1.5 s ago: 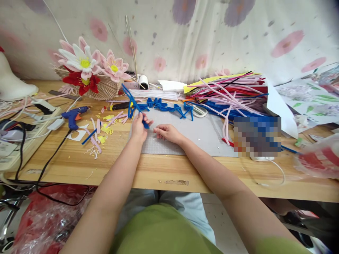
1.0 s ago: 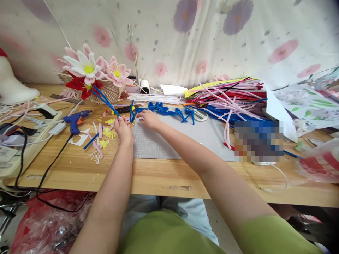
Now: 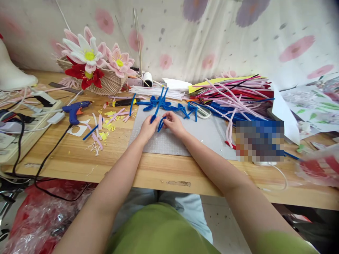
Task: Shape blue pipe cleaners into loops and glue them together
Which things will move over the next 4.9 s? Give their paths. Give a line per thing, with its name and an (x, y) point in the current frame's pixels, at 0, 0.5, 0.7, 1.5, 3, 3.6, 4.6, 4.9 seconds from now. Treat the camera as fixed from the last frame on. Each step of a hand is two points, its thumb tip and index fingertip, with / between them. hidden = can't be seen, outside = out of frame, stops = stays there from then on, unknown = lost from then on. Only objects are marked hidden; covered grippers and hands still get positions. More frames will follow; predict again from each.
blue pipe cleaner bundle with long stems: (156, 114) (160, 117) (161, 116) (165, 118) (166, 118) (167, 118) (170, 118) (167, 117)
short blue pipe cleaner piece: (160, 124) (166, 121) (170, 127) (178, 126) (176, 127) (174, 128) (167, 129) (176, 124)
left hand: (160, 117)/(158, 119) (162, 123)/(160, 124) (162, 124)/(159, 124) (161, 121)/(161, 123) (163, 124)/(162, 128) (164, 121)/(164, 126) (167, 119)/(167, 118) (166, 118)/(167, 115)
right hand: (163, 120)/(164, 117) (165, 121)/(165, 117) (166, 120)/(164, 116) (173, 117)/(169, 115) (171, 116)/(170, 115) (166, 117)/(167, 122) (168, 111)/(171, 117) (168, 113)/(169, 114)

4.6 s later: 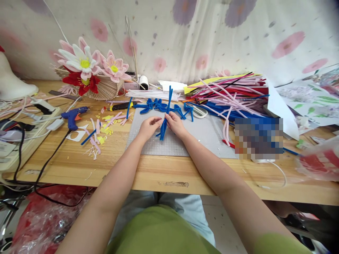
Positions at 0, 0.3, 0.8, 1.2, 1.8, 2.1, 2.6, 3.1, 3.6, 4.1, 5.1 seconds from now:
blue pipe cleaner bundle with long stems: (166, 120) (163, 119) (158, 121) (156, 120) (153, 121) (152, 120) (150, 119) (155, 122) (156, 124) (156, 121) (158, 120)
short blue pipe cleaner piece: (162, 131) (170, 126) (169, 128) (156, 129) hidden hidden hidden hidden hidden hidden hidden
left hand: (162, 121)/(163, 120) (162, 120)/(163, 117) (161, 118)/(160, 120) (158, 115)/(156, 117) (155, 114)/(151, 116) (154, 114)/(150, 117) (147, 111)/(144, 116) (158, 119)/(153, 120) (158, 122)/(156, 116) (157, 121)/(153, 117) (158, 116)/(162, 117)
right hand: (163, 113)/(166, 119) (163, 115)/(165, 116) (161, 121)/(162, 119) (160, 121)/(163, 123) (155, 126)/(159, 126) (153, 130)/(155, 129) (155, 126)/(159, 130) (156, 128)/(159, 128) (157, 124)/(161, 125) (156, 124)/(159, 128) (156, 128)/(157, 131)

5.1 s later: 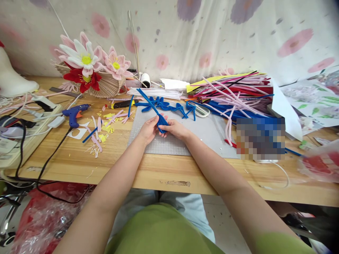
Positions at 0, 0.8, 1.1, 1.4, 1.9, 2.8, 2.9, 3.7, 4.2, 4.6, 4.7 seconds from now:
blue pipe cleaner bundle with long stems: (160, 119) (156, 118) (154, 118) (156, 119) (156, 120) (159, 120) (159, 120) (153, 118) (152, 116) (157, 113) (157, 114)
left hand: (160, 115)/(164, 115) (155, 113)/(156, 115) (156, 113)/(156, 115) (160, 117)/(159, 116) (159, 116)/(159, 118) (162, 120)/(160, 120) (163, 121)/(161, 120) (156, 115)/(153, 119) (155, 112)/(151, 117) (159, 110)/(159, 112) (158, 111)/(158, 111)
right hand: (158, 126)/(159, 129) (156, 128)/(158, 128) (159, 128)/(161, 128) (159, 126)/(164, 117) (159, 125)/(159, 130) (158, 124)/(163, 123) (159, 124)/(164, 123) (153, 123)/(155, 128) (151, 124)/(152, 125) (156, 119)/(156, 124) (157, 120)/(157, 124)

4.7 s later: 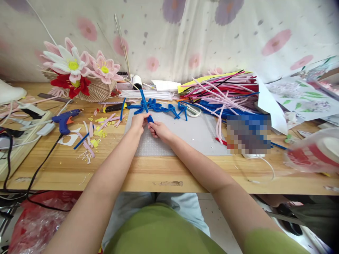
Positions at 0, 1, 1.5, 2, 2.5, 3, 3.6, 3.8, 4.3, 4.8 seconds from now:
blue pipe cleaner bundle with long stems: (149, 116) (150, 117) (153, 116) (148, 117) (156, 117) (155, 119) (160, 118) (159, 119) (154, 119) (153, 116)
left hand: (150, 114)/(149, 114) (152, 116)/(152, 117) (154, 117)/(156, 118) (150, 113)/(153, 115) (156, 120)/(157, 124) (157, 121)/(156, 126) (159, 120)/(158, 126) (158, 121)/(157, 126) (152, 120)/(152, 123) (153, 121)/(152, 122)
right hand: (149, 122)/(149, 127) (148, 122)/(151, 129) (151, 122)/(153, 128) (147, 128)/(151, 134) (155, 115)/(158, 117) (155, 113)/(160, 117) (158, 114)/(163, 118) (158, 116)/(163, 118) (154, 119)/(152, 118) (153, 118)/(154, 120)

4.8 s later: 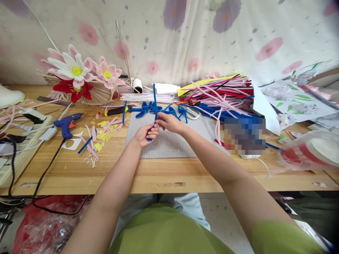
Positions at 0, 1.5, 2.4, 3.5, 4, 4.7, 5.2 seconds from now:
blue pipe cleaner bundle with long stems: (156, 120) (154, 119) (149, 124) (156, 125) (160, 124) (160, 126) (152, 126)
left hand: (156, 125)/(155, 126) (155, 125)/(156, 128) (151, 121)/(149, 123) (148, 119)/(146, 113) (160, 124)/(163, 127) (157, 126)/(152, 128) (149, 120)/(146, 124)
right hand: (156, 122)/(156, 123) (155, 119)/(156, 121) (152, 120)/(153, 122) (158, 128)/(157, 127) (162, 121)/(161, 121) (155, 123)/(156, 124) (151, 128)/(152, 132)

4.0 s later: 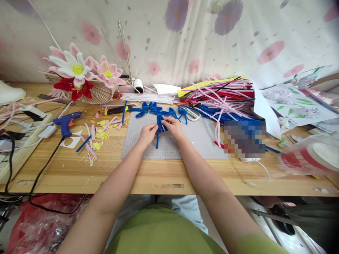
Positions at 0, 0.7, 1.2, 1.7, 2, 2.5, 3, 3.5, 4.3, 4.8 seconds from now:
blue pipe cleaner bundle with long stems: (159, 124) (159, 127) (152, 127) (154, 127) (153, 127) (152, 126) (153, 127) (155, 126) stops
left hand: (160, 125)/(162, 127) (157, 126)/(152, 128) (149, 121)/(146, 124) (151, 120)/(152, 120) (151, 121)/(151, 122) (149, 118)/(151, 120) (151, 119)/(150, 122) (151, 119)/(153, 120) (154, 121)/(155, 123) (153, 119)/(154, 119)
right hand: (161, 121)/(161, 122) (155, 123)/(155, 124) (150, 128)/(151, 132) (152, 127)/(154, 132) stops

